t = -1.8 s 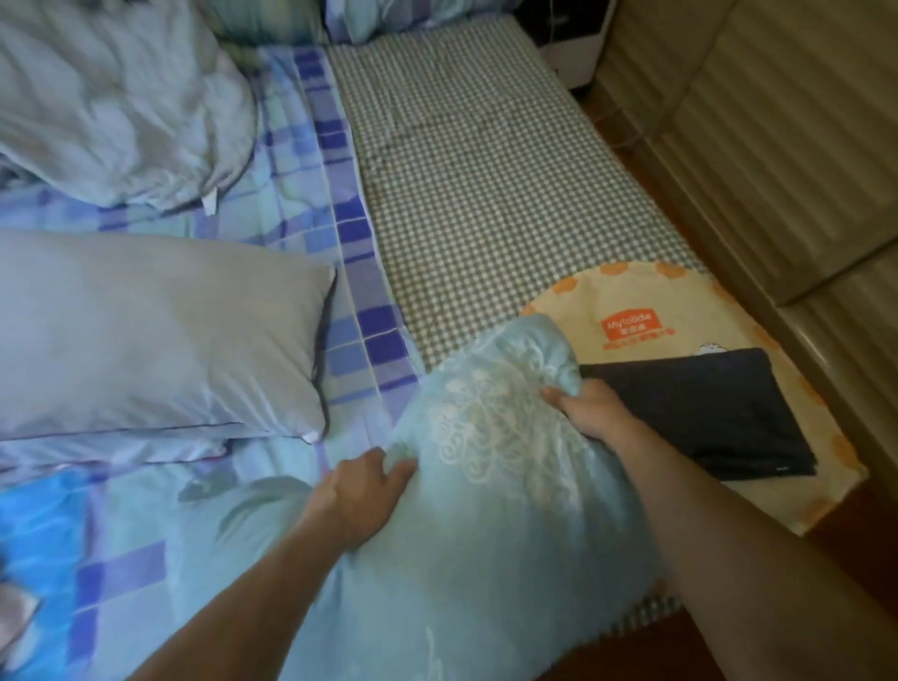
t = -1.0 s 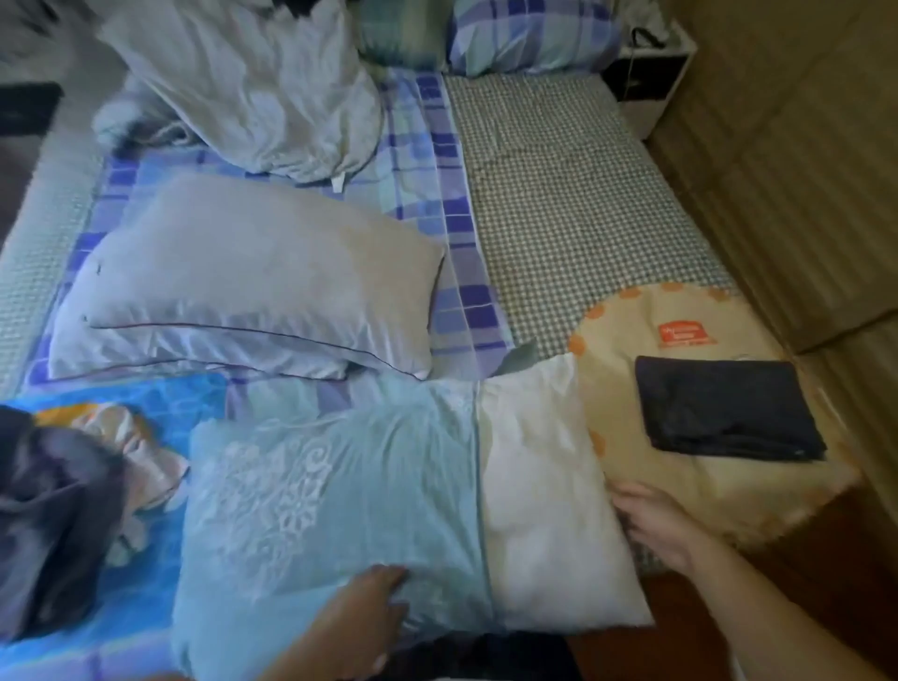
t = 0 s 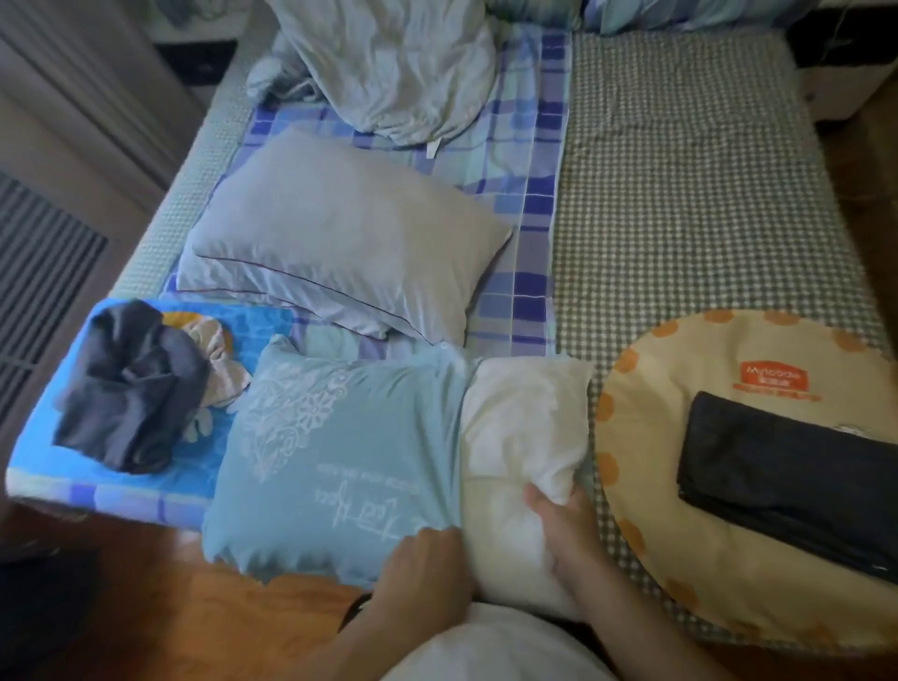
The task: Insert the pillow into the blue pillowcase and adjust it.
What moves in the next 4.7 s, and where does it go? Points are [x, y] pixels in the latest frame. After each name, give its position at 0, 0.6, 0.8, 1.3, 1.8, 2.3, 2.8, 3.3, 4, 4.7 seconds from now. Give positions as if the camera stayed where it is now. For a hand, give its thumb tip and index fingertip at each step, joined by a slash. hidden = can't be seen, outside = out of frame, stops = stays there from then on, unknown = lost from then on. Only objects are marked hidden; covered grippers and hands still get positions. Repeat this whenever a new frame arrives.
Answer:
light blue pillowcase: [344, 463] [361, 458] [369, 449] [330, 451] [292, 479] [100, 502] [346, 393] [377, 429] [222, 340] [245, 335]
white pillow insert: [516, 470] [528, 492] [530, 496] [498, 496] [426, 485] [261, 487] [258, 489] [250, 499] [197, 474] [189, 465]
left hand: [458, 557]/[455, 546] [468, 448]/[452, 445] [483, 437]/[474, 452] [437, 448]/[429, 460] [379, 409]/[367, 424] [272, 396]/[294, 400] [247, 480]/[242, 478] [255, 464]/[242, 449] [247, 455]/[247, 451] [249, 451]/[249, 438]
right hand: [524, 485]/[546, 472] [537, 416]/[575, 388] [508, 431]/[555, 401] [489, 471]/[536, 438] [419, 461]/[479, 411] [195, 547]/[185, 483] [363, 455]/[390, 440] [417, 444]/[401, 459] [302, 348]/[289, 346] [333, 409]/[313, 398]

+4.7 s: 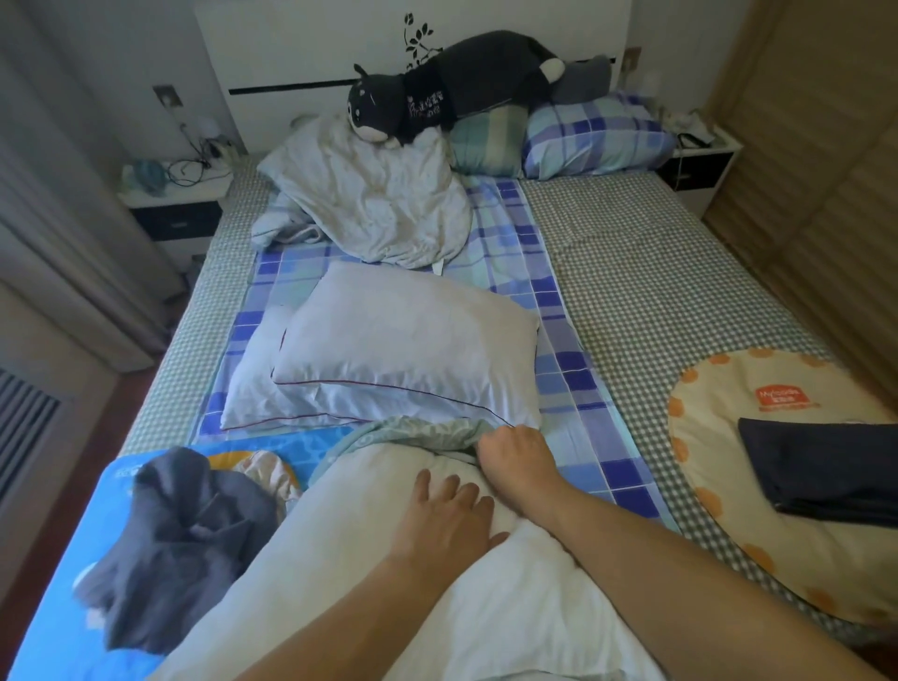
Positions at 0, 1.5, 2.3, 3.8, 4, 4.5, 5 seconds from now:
light blue pillowcase: [414, 435] [455, 428] [464, 446] [386, 418] [409, 444] [408, 434] [364, 435]
white pillow insert: [421, 576] [409, 581] [417, 600] [448, 555] [464, 569] [460, 567] [448, 576]
left hand: [495, 536]/[461, 533] [493, 557]/[463, 568] [490, 543]/[457, 507] [482, 415]/[479, 382] [500, 484]/[490, 457] [497, 453]/[486, 444] [437, 429]/[441, 411]
right hand: [517, 487]/[505, 478] [532, 431]/[529, 405] [593, 464]/[581, 445] [521, 415]/[516, 371] [539, 411]/[548, 389] [551, 408]/[550, 412] [516, 441]/[510, 449]

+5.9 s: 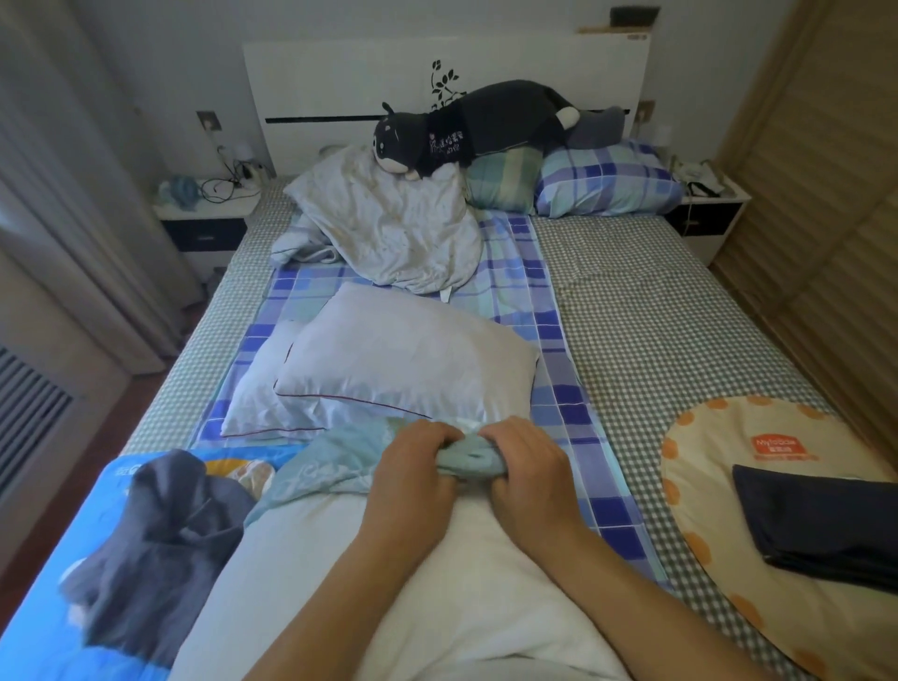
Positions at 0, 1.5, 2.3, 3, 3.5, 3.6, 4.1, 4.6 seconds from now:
light blue pillowcase: [358, 452] [443, 372] [433, 381] [434, 373] [442, 376] [449, 379] [442, 373] [438, 376]
white pillow insert: [421, 590] [322, 493] [331, 493] [342, 488] [343, 477] [343, 477] [344, 465] [350, 467]
left hand: [446, 467]/[464, 450] [390, 409]/[364, 378] [419, 428]/[412, 413] [435, 429]/[433, 408] [437, 417]/[444, 400] [441, 421]/[449, 410] [431, 416]/[440, 400] [440, 410]/[445, 397]
right hand: [497, 457]/[482, 444] [422, 402]/[420, 356] [437, 417]/[426, 371] [451, 410]/[442, 357] [479, 413]/[458, 386] [472, 421]/[461, 413] [466, 402]/[446, 394] [456, 422]/[434, 410]

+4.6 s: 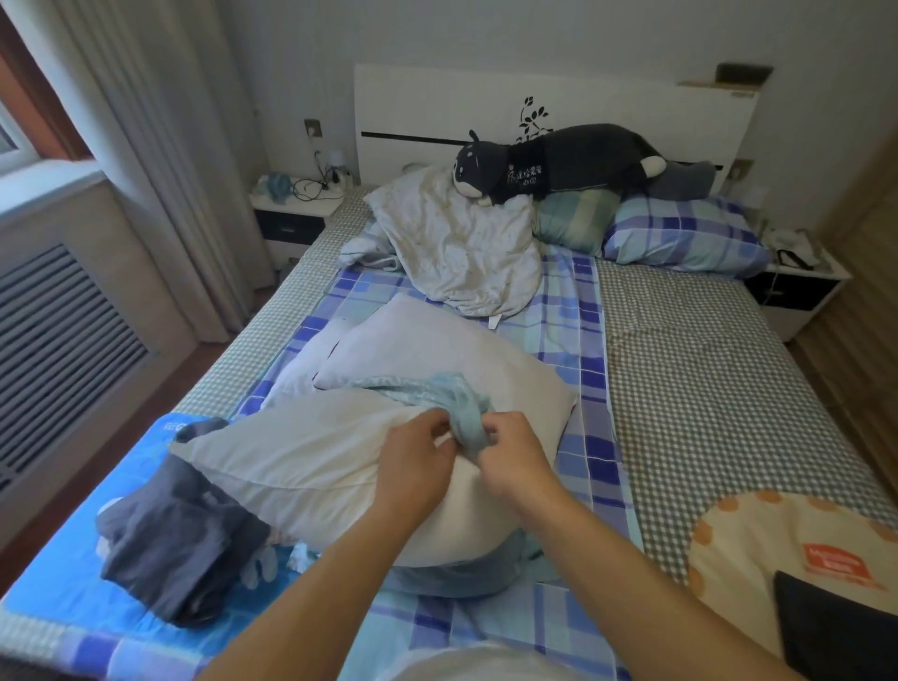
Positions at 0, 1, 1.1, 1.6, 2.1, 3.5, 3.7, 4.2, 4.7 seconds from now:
light blue pillowcase: [460, 404] [436, 447] [441, 461] [508, 409] [523, 492] [547, 476] [668, 551] [695, 668] [781, 586]
white pillow insert: [358, 475] [342, 531] [339, 544] [380, 464] [422, 391] [476, 372] [540, 437] [553, 536] [640, 594]
left hand: [456, 438]/[462, 427] [417, 453]/[417, 418] [424, 443]/[424, 417] [374, 296]/[365, 286] [514, 445]/[505, 435] [490, 332]/[487, 325] [592, 498]/[584, 456] [550, 435]/[552, 409] [646, 607]/[603, 572]
right hand: [469, 454]/[451, 437] [458, 490]/[464, 508] [465, 478]/[469, 499] [514, 338]/[503, 351] [583, 394]/[571, 404] [654, 430]/[650, 457] [774, 477]/[743, 457] [596, 514]/[600, 529] [637, 440]/[628, 405]

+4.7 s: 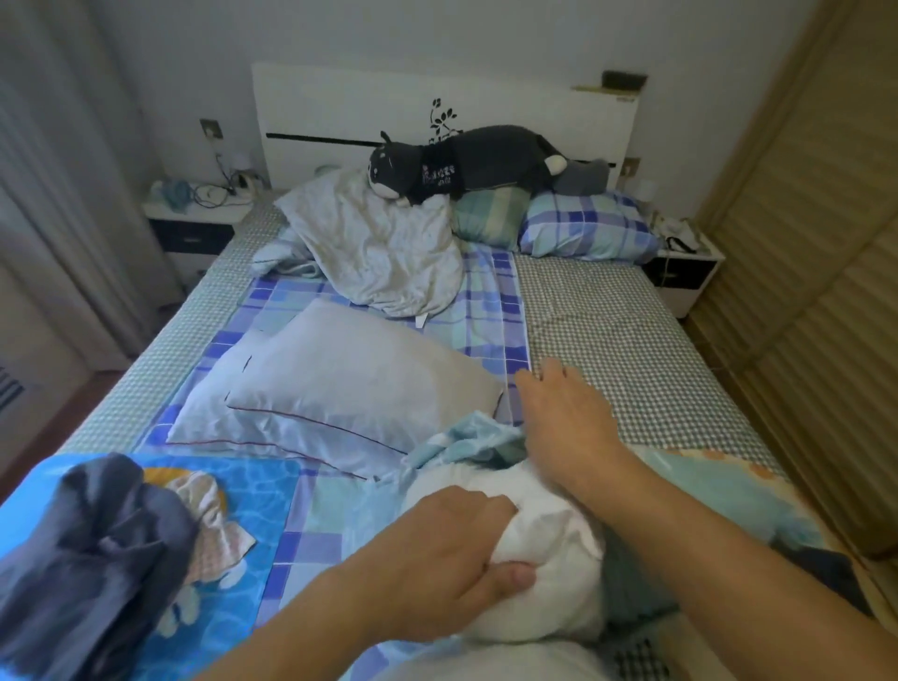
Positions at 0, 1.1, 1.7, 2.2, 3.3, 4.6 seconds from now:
light blue pillowcase: [659, 527] [461, 483] [448, 466] [459, 471] [460, 494] [466, 481]
white pillow insert: [533, 555] [506, 588] [481, 586] [488, 586] [496, 608] [498, 594]
left hand: [536, 565]/[503, 541] [430, 497]/[436, 484] [401, 467]/[397, 458] [435, 469]/[435, 455] [424, 493]/[427, 473] [444, 490]/[445, 466]
right hand: [538, 415]/[528, 383] [484, 486]/[475, 449] [480, 484]/[468, 474] [468, 469]/[464, 449] [473, 487]/[467, 470] [476, 483]/[476, 454]

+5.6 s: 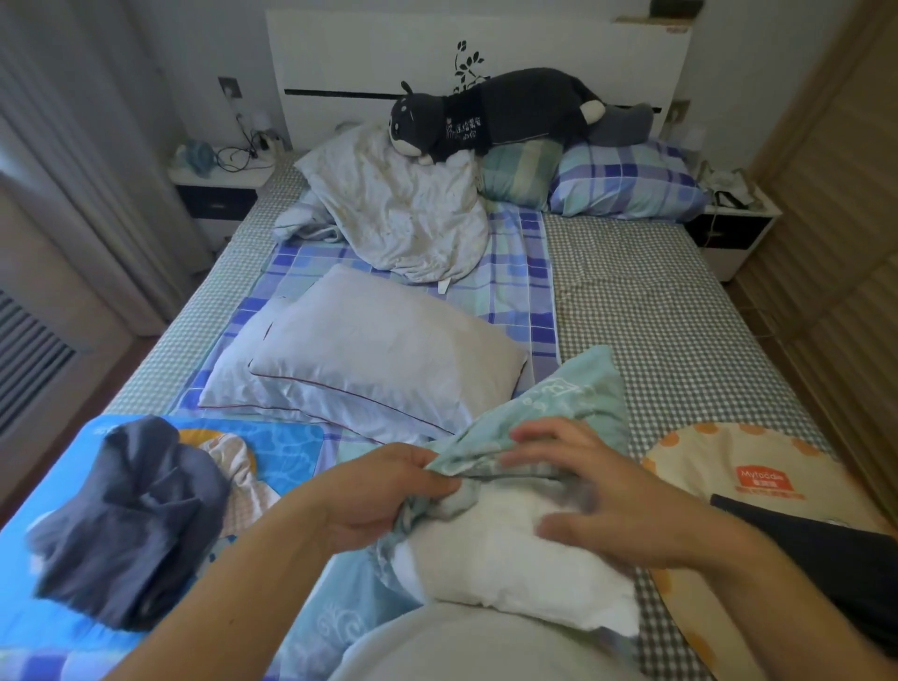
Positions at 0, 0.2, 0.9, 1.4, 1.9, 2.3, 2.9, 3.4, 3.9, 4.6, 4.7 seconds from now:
light blue pillowcase: [491, 442] [493, 436] [434, 406] [417, 387] [388, 405] [397, 390] [426, 434] [441, 456] [432, 485] [530, 517] [516, 508]
white pillow insert: [512, 555] [511, 538] [451, 511] [426, 493] [400, 495] [465, 493] [435, 492] hidden hidden [552, 511] [597, 484]
left hand: [462, 494]/[466, 499] [458, 472]/[474, 478] [398, 441]/[396, 432] [356, 420]/[368, 422] [322, 443]/[335, 436] [418, 432]/[434, 434] [348, 445]/[360, 431] [413, 480]/[422, 486] [395, 543]/[402, 539] [496, 491]/[507, 461] [514, 536]/[510, 518]
right hand: [535, 523]/[498, 467] [580, 581]/[543, 531] [443, 388]/[458, 389] [436, 470]/[419, 381] [421, 439]/[416, 398] [482, 375]/[489, 367] [512, 456]/[498, 443] [453, 554]/[435, 553] [454, 403]/[458, 343] [678, 417]/[696, 419] [655, 482]/[668, 472]

